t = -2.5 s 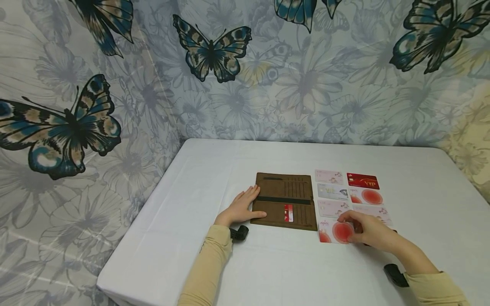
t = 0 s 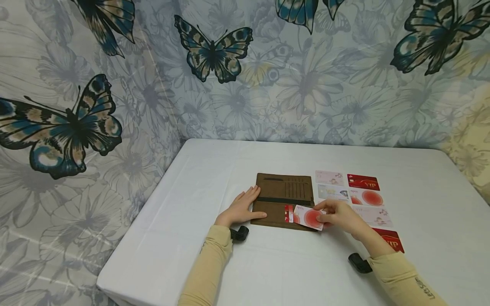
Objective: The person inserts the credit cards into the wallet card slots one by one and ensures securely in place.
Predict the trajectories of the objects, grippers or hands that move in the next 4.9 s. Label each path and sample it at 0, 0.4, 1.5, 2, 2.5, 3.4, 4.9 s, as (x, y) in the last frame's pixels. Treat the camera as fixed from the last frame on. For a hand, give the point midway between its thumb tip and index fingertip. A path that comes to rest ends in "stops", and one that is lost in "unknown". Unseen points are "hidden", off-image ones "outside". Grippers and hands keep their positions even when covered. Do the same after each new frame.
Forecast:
white card with red circle: (309, 218) (309, 218) (305, 216) (301, 215) stops
right hand: (322, 214) (320, 216) (312, 213) (307, 212) (308, 212) (318, 221) (310, 221)

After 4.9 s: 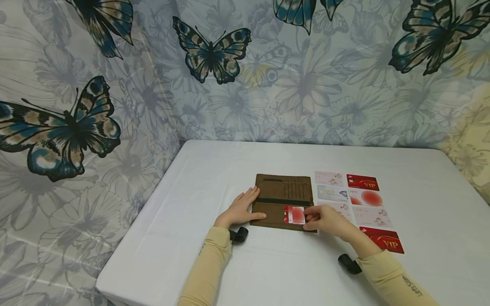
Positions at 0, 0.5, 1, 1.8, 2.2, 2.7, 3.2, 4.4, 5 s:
right hand: (310, 222) (307, 222) (305, 224) (303, 224) (302, 224) (302, 223) (303, 223) (380, 226) (400, 231)

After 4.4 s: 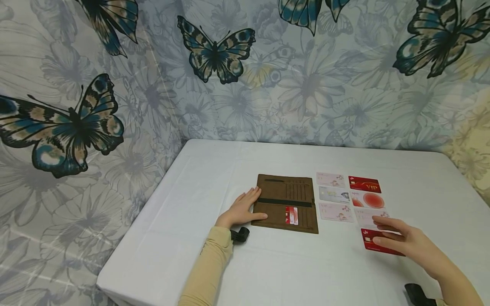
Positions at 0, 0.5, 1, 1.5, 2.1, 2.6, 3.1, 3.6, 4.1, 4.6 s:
red VIP card: (382, 241) (382, 241) (382, 241) (383, 241) (385, 241) (387, 241) (383, 237) (361, 209) (330, 209) (318, 211)
right hand: (382, 228) (402, 233) (400, 238) unknown

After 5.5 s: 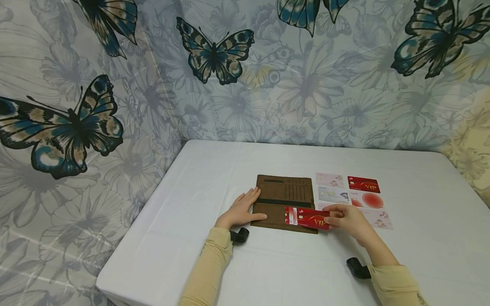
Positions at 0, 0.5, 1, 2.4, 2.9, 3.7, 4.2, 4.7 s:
red VIP card: (314, 218) (313, 217) (310, 218) (306, 217) (305, 218) stops
right hand: (331, 216) (328, 213) (324, 214) (319, 216) (321, 224) (319, 222) (314, 222) (311, 224)

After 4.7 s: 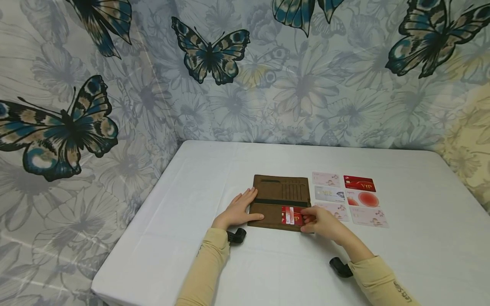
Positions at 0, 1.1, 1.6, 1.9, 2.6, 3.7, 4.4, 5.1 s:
right hand: (308, 223) (308, 225) (306, 226) (305, 227) (305, 227) (333, 213) (345, 214) (346, 214)

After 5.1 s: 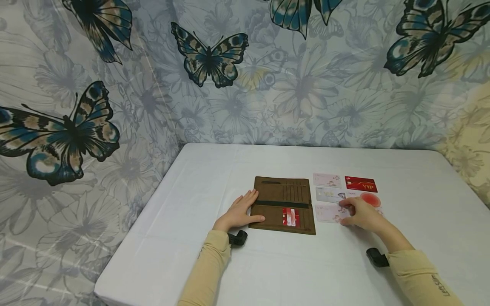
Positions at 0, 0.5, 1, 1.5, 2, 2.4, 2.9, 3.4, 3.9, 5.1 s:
pale pink floral card: (332, 213) (332, 215) (332, 216) (332, 217) (332, 216) (332, 217) (319, 214) (315, 215) (316, 222) (311, 220)
right hand: (347, 215) (346, 216) (346, 217) (345, 220) (351, 218) (350, 214) (337, 212) (335, 213) (333, 218) (322, 216)

